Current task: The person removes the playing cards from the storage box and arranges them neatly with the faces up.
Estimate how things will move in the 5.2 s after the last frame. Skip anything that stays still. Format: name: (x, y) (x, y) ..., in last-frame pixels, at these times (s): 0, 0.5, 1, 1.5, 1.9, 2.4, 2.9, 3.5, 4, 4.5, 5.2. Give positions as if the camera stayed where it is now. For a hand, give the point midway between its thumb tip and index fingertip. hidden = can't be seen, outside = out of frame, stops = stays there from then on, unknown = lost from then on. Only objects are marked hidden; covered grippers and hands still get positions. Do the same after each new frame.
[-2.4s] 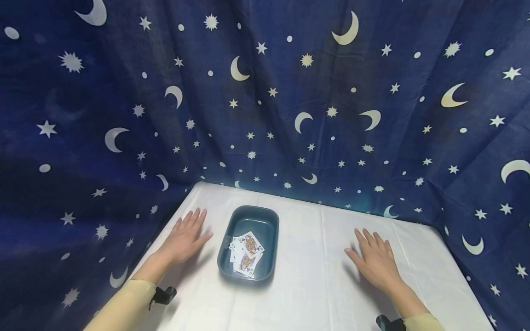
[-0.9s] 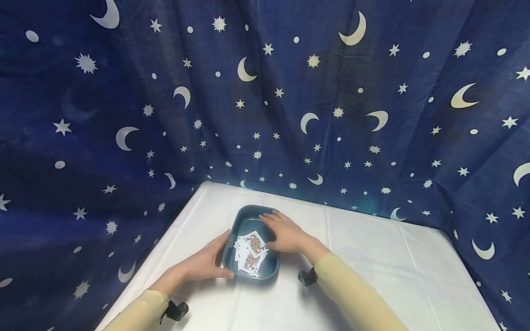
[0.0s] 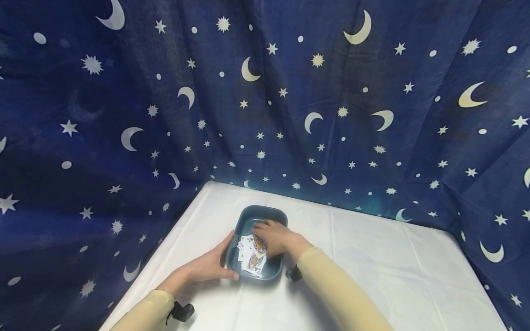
black-suit face card: (258, 244) (257, 245) (258, 245) (259, 246) (268, 232) (311, 216) (321, 229) (311, 239) stops
right hand: (261, 245) (260, 246) (261, 246) (260, 247) (272, 233) (316, 218) (326, 231) (316, 242) stops

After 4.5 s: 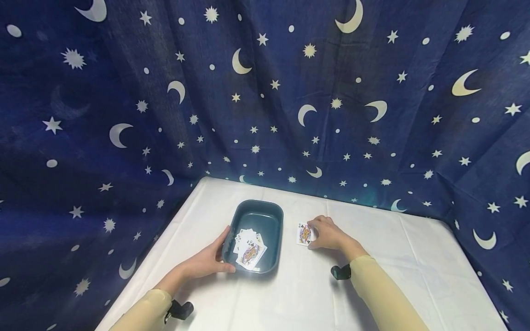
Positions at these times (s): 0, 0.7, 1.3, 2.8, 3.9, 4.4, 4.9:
right hand: (310, 237) (310, 236) (310, 237) (273, 228) (253, 256) (251, 254) (254, 250)

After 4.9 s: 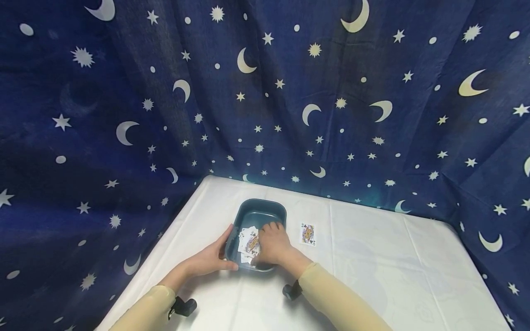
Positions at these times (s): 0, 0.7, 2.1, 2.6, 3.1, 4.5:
black-suit face card: (253, 244) (253, 243) (330, 227) (329, 237) stops
right hand: (257, 249) (256, 247) (335, 229) (334, 240) (335, 241) (338, 243)

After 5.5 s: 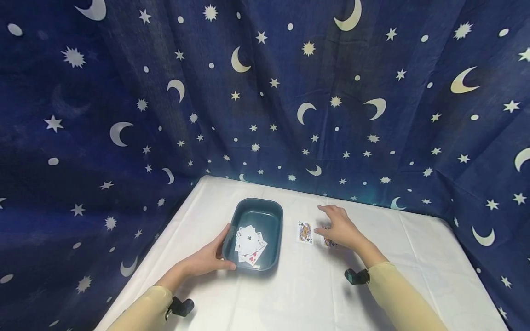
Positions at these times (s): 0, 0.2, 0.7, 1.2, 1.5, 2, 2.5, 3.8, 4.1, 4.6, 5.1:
ace of clubs card: (249, 238) (249, 238) (249, 238) (248, 239) (248, 239) (248, 240) (249, 237) (351, 239) (355, 241) stops
right hand: (319, 219) (291, 218) (255, 239) (253, 240) (253, 240) (252, 241) (253, 237) (358, 241) (363, 244) stops

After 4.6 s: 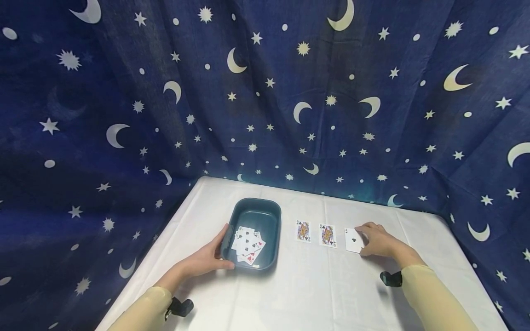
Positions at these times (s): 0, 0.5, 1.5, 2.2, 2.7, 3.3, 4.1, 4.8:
right hand: (361, 243) (362, 244) (360, 243) (317, 223) (270, 227) (253, 242) stops

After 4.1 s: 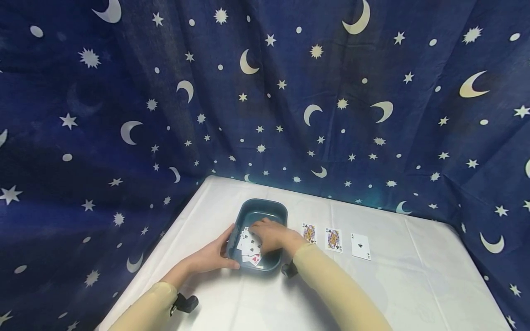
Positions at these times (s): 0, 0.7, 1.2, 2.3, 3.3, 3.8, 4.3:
seven of clubs card: (252, 242) (252, 241) (257, 231) (369, 243) (388, 252) stops
right hand: (256, 243) (256, 244) (261, 232) (375, 246) (395, 255) (395, 255) (394, 250)

